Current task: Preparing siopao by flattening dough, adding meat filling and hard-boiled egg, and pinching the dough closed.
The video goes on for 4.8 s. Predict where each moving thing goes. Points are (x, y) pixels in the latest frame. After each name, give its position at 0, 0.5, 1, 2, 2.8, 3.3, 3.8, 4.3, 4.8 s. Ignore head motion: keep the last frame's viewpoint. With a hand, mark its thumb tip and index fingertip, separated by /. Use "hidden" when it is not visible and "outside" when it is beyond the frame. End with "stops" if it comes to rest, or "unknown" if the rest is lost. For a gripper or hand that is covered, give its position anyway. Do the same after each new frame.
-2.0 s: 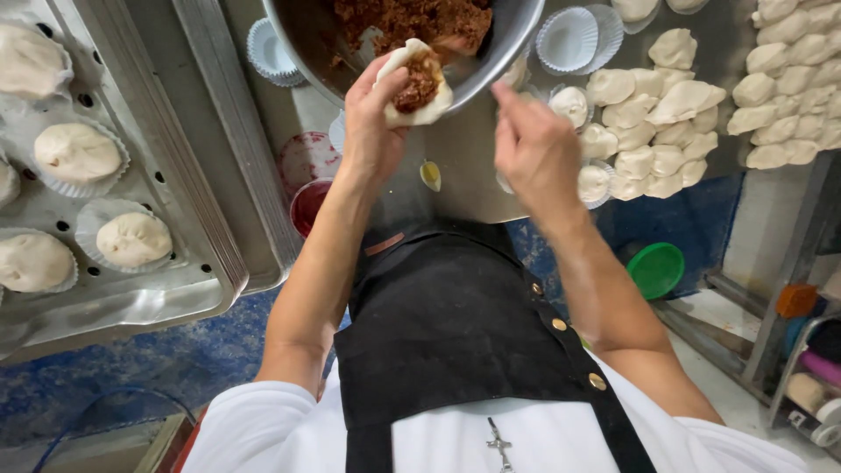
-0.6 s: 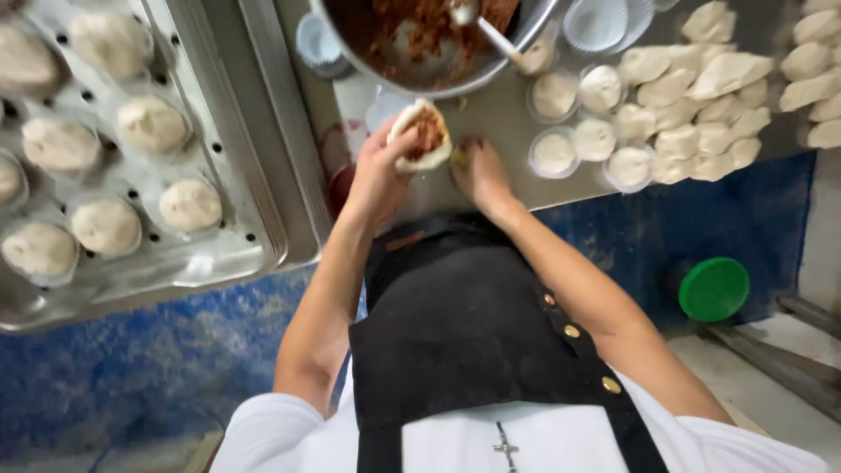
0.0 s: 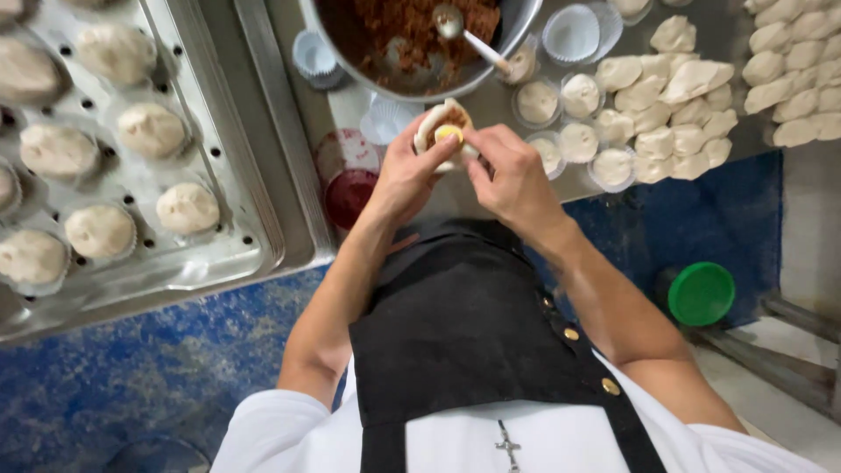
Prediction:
white dough bun with filling: (444, 134) (435, 145) (431, 125) (444, 133) (461, 153) (456, 149) (456, 147) (452, 131) (427, 156)
hard-boiled egg wedge: (448, 134) (431, 148) (425, 134) (436, 140) (456, 149) (462, 155) (454, 154) (451, 139) (424, 164)
left hand: (451, 137)/(455, 109) (435, 151)/(438, 111) (417, 142)/(425, 90) (441, 150)/(437, 99) (466, 155)/(476, 118) (442, 159)/(434, 80) (434, 130)/(457, 106) (413, 121)/(444, 99) (389, 190)/(421, 101)
right hand: (463, 162)/(464, 134) (474, 152)/(462, 125) (491, 136)/(493, 135) (479, 143)/(486, 118) (475, 153)/(479, 142) (471, 164)/(473, 141) (466, 151)/(473, 132) (462, 144)/(469, 109) (462, 170)/(460, 135)

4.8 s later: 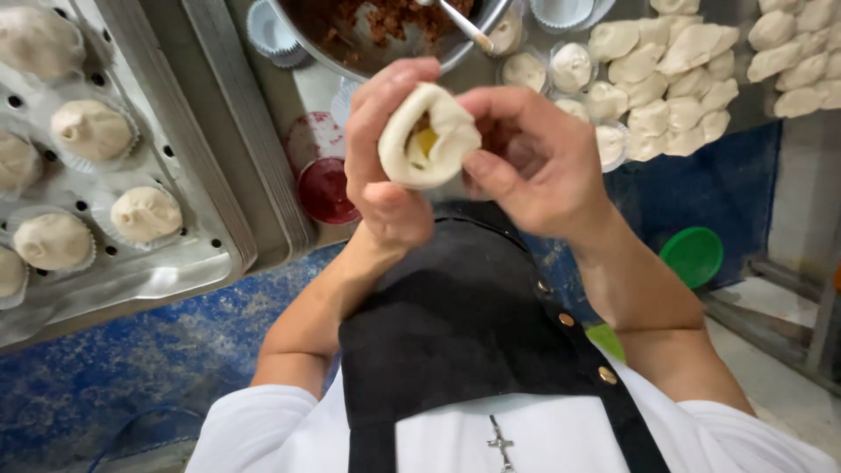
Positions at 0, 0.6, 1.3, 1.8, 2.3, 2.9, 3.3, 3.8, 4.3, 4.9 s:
white dough bun with filling: (428, 135) (455, 146) (457, 137) (439, 108) (439, 106) (475, 100) (550, 91) outside outside outside
white paper liner: (561, 8) (561, 8) (561, 8) (561, 8) (561, 8) (561, 8) (561, 8) (561, 8) outside outside
left hand: (384, 178)/(422, 67) (407, 133)/(473, 106) (434, 90)/(471, 109) (397, 66)/(455, 74) (380, 70)/(435, 67) (434, 95)/(462, 69) (528, 81)/(534, 65) (538, 1)/outside outside outside/(815, 63)
right hand: (469, 151)/(467, 110) (480, 157)/(489, 107) (467, 150)/(474, 117) (465, 126)/(469, 103) (469, 122)/(478, 111) (480, 134)/(504, 75) (527, 125)/(554, 67) (574, 11)/outside outside outside

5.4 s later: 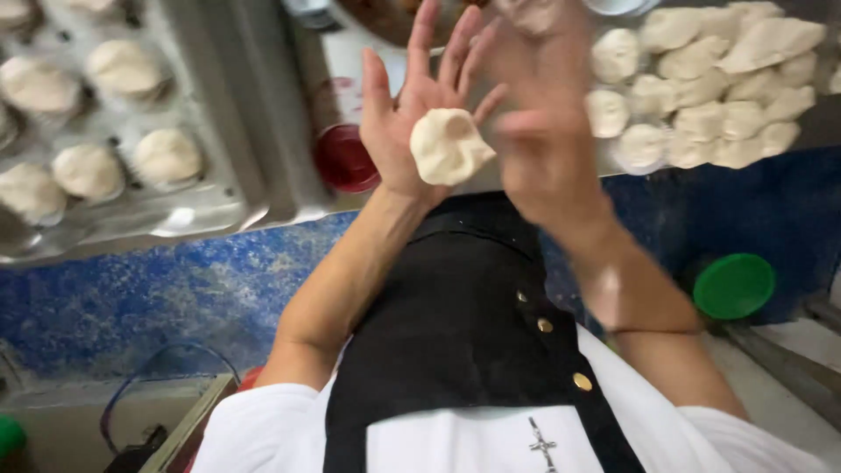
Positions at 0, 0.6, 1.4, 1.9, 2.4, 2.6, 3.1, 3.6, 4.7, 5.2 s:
round dough piece: (449, 146) (249, 193) (289, 130) (286, 118) (295, 138) (289, 181) (257, 58) (257, 68) (321, 97) (328, 105)
metal spoon: hidden hidden outside outside (336, 73) (349, 77) (350, 66) (326, 30) (375, 11) (375, 11)
left hand: (373, 52)/outside (163, 102)/(266, 35) (296, 128)/(314, 124) (281, 113)/(290, 98) (293, 134)/(302, 121) (285, 169)/(304, 161) (224, 51)/(259, 29) (256, 67)/(258, 39) (303, 87)/(323, 73) (312, 99)/(327, 86)
right hand: (471, 150)/(466, 104) (226, 194)/(203, 53) (357, 22)/(376, 12) (360, 9)/outside (353, 78)/(350, 78) (367, 88)/(354, 80) (378, 113)/(350, 80) (344, 68)/(328, 29) unknown

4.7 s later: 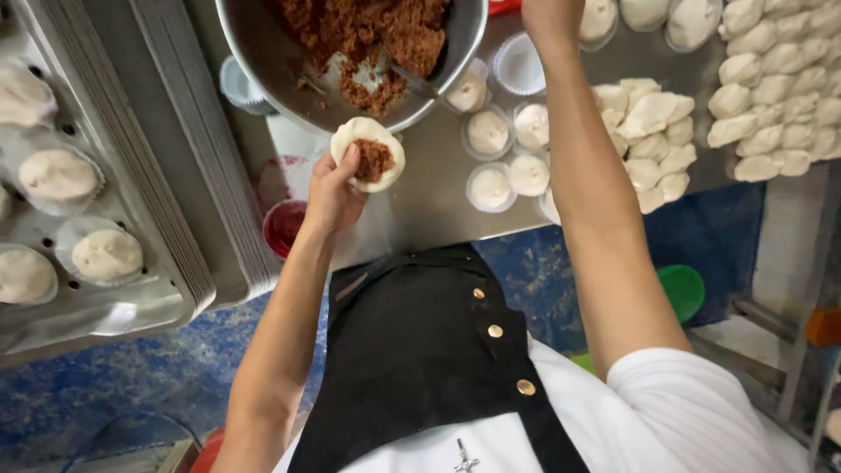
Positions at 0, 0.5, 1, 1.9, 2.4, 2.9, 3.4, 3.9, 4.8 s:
round dough piece: (368, 155) (372, 162) (372, 186) (384, 210) (400, 199) (408, 201) (400, 226) (381, 235) (337, 218)
hard-boiled egg wedge: hidden hidden hidden (424, 189) (425, 184) (412, 201) (398, 227) (374, 243) (335, 224)
hard-boiled egg slice: hidden hidden hidden (423, 188) (414, 193) (401, 199) (384, 208) stops
left hand: (353, 148)/(367, 134) (359, 157)/(370, 144) (359, 178)/(372, 163) (376, 200)/(384, 187) (395, 190)/(401, 178) (394, 193)/(410, 180) (398, 228)/(405, 201) (369, 253)/(388, 201) (327, 228)/(335, 189)

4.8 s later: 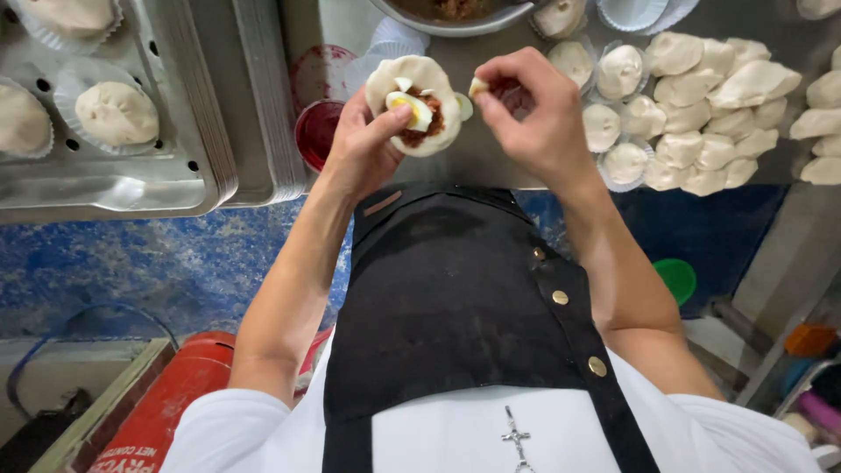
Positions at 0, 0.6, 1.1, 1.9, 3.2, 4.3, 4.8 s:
round dough piece: (414, 105) (508, 54) (502, 84) (518, 129) (517, 91) (520, 103) (504, 92)
hard-boiled egg wedge: (410, 112) (513, 43) (502, 94) (510, 129) hidden hidden hidden
left hand: (405, 110)/(416, 72) (508, 53)/(507, 32) (510, 104)/(510, 46) (516, 134)/(543, 99) (495, 94)/(507, 48) (482, 98)/(519, 63) (477, 27)/(516, 48)
right hand: (481, 91)/(484, 77) (554, 80)/(565, 64) (536, 97)/(557, 89) (528, 135)/(544, 111) (515, 112)/(540, 77) (530, 105)/(544, 89) (531, 99)/(542, 81)

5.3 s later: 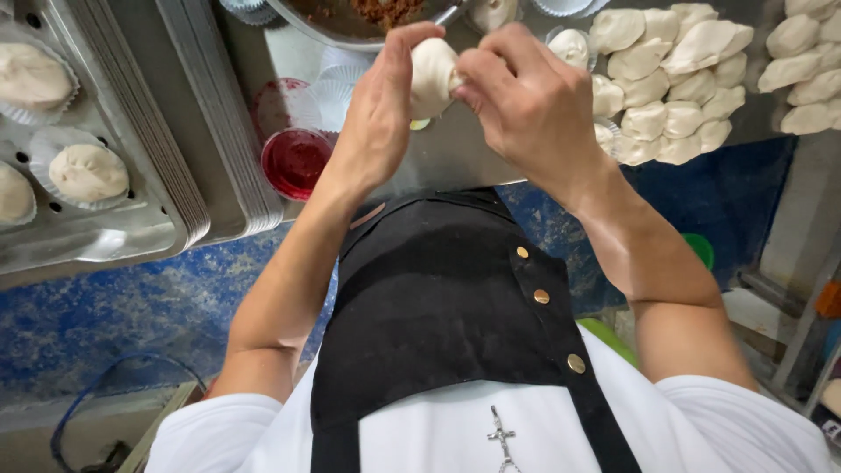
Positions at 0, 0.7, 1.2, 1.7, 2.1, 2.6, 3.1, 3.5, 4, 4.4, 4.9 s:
round dough piece: (434, 76) (455, 123) outside outside outside stops
elongated dough piece: (707, 45) (707, 45) (707, 45) (707, 45) (707, 45) (725, 39) (732, 79) (451, 164) (424, 68) (401, 124) (399, 120)
white paper liner: hidden hidden outside (606, 1) outside stops
left hand: (390, 44)/(440, 33) (425, 101)/(445, 86) (602, 177)/(601, 122) outside (646, 22)/(612, 4) (819, 177)/(820, 126) (547, 1)/outside outside outside (406, 170)/(412, 168) (409, 134)/(428, 117)
right hand: (453, 84)/(467, 70) (443, 162)/(458, 89) (561, 6)/outside (615, 13)/outside outside (682, 67)/(704, 36) (794, 40)/(728, 36) outside (459, 53)/outside (420, 98)/(419, 78) (389, 0)/outside

